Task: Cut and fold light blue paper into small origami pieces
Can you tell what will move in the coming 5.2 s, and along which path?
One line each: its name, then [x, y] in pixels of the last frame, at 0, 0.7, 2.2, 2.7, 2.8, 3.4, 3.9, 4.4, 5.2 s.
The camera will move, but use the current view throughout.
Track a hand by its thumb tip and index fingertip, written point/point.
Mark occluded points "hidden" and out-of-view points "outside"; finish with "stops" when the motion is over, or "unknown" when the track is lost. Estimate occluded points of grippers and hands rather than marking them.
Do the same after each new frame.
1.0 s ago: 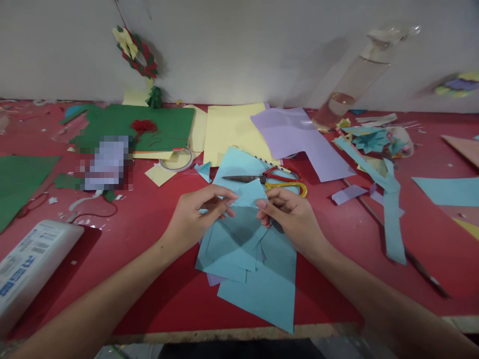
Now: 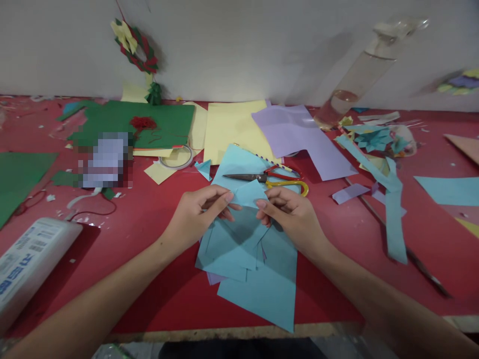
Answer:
left hand: [235, 196]/[233, 204] [238, 198]/[232, 209] [239, 202]/[236, 210] [238, 202]/[236, 211] [239, 202]/[236, 211] [240, 203]/[237, 211] [240, 204]/[237, 213] stops
right hand: [257, 201]/[262, 203] [258, 198]/[265, 207] [260, 196]/[264, 203] [261, 196]/[264, 202] [261, 196]/[264, 202] [261, 196]/[264, 203] [260, 197]/[263, 203] [256, 200]/[261, 208] [260, 199]/[263, 221]

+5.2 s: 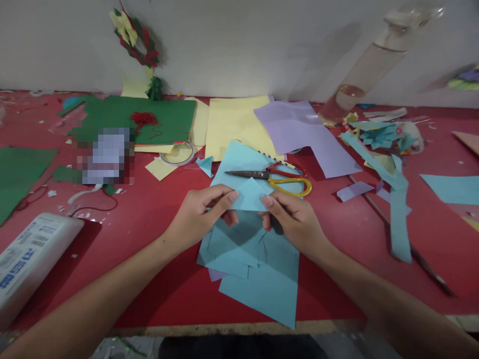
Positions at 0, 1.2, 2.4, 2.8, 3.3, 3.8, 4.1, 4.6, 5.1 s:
left hand: [238, 194]/[237, 212] [239, 196]/[238, 211] [236, 193]/[227, 217] [241, 199]/[231, 224] stops

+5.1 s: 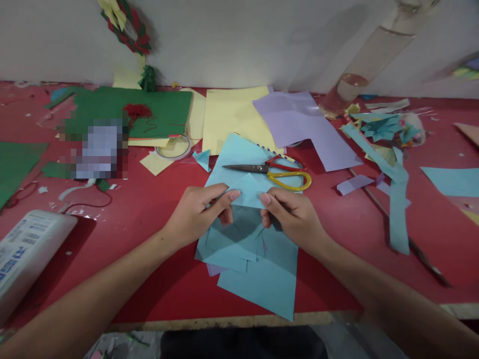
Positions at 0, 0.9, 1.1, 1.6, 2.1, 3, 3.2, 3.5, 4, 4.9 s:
left hand: [238, 192]/[231, 219] [236, 189]/[230, 216] [237, 191]/[231, 218] [237, 191]/[232, 217] [237, 189]/[231, 211] [243, 197]/[232, 210] [236, 189]/[229, 212] [241, 197]/[234, 216] [229, 190]/[245, 194] [232, 188]/[237, 176]
right hand: [260, 194]/[267, 219] [257, 200]/[265, 218] [262, 195]/[266, 214] [259, 196]/[264, 212] [255, 198]/[259, 207] [256, 198]/[261, 197] stops

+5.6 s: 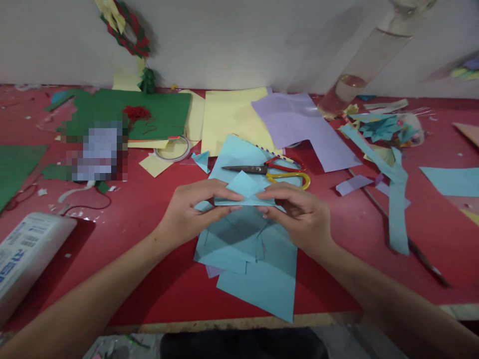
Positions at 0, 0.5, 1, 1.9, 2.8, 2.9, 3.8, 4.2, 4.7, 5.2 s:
small light blue origami paper: [245, 189] [248, 187] [249, 189] [247, 194] [245, 194] [245, 193] [256, 190] [260, 195] [243, 217] [242, 212]
left hand: [239, 207]/[243, 201] [237, 202]/[238, 197] [236, 201]/[230, 199] [243, 201]/[245, 184] [243, 203]/[244, 181] [244, 202]/[244, 180] [243, 209]/[259, 192] [241, 204]/[250, 196] [247, 207]/[249, 183] [247, 199]/[243, 199]
right hand: [258, 207]/[255, 198] [262, 202]/[268, 203] [259, 203]/[267, 204] [252, 206]/[253, 193] [252, 205]/[252, 197] [251, 205]/[254, 203] [273, 183]/[277, 172] [262, 200]/[267, 193] [249, 227]/[240, 233] [251, 223]/[239, 224]

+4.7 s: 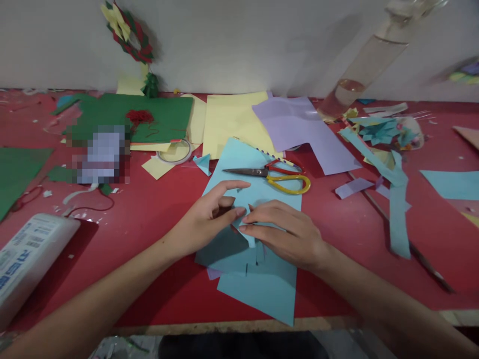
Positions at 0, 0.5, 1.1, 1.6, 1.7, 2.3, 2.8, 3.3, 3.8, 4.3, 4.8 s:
small light blue origami paper: [244, 219] [242, 214] [248, 206] [250, 205] [251, 207] [255, 198] [254, 210] [252, 205] stops
left hand: [247, 209]/[250, 186] [248, 202]/[243, 202] [248, 208]/[247, 214] [254, 213]/[253, 218] [252, 213]/[252, 218] [248, 207]/[252, 198] [253, 224]/[259, 215] [247, 211]/[251, 206] [246, 206]/[243, 208] [242, 200]/[241, 200] [244, 203]/[243, 202]
right hand: [250, 230]/[241, 235] [252, 225]/[239, 226] [254, 211]/[252, 215] [252, 206]/[251, 202] [252, 205]/[252, 203] [264, 191]/[266, 191] [257, 198]/[256, 191] [258, 210]/[259, 200] [260, 211]/[268, 213] [253, 214]/[255, 202] [257, 210]/[252, 203]

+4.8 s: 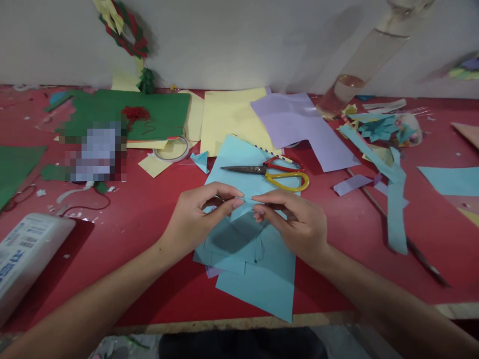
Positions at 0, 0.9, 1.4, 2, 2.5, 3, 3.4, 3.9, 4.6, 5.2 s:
small light blue origami paper: [248, 203] [243, 211] [243, 213] [250, 204] [259, 190] [251, 200] [250, 201] [248, 205] [249, 205] [250, 200]
left hand: [242, 200]/[241, 200] [244, 203]/[239, 204] [243, 206]/[239, 217] [246, 211]/[236, 228] [244, 212]/[230, 229] [249, 217]/[234, 226] [237, 209]/[237, 213] [241, 210]/[243, 202] [235, 209]/[244, 210] [235, 205]/[237, 204]
right hand: [255, 207]/[250, 200] [250, 204]/[250, 203] [247, 208]/[246, 207] [254, 199]/[253, 200] [266, 184]/[266, 186] [260, 193]/[258, 194] [253, 202]/[260, 206] [250, 204]/[256, 213] [250, 205]/[256, 212] [256, 200]/[262, 206]

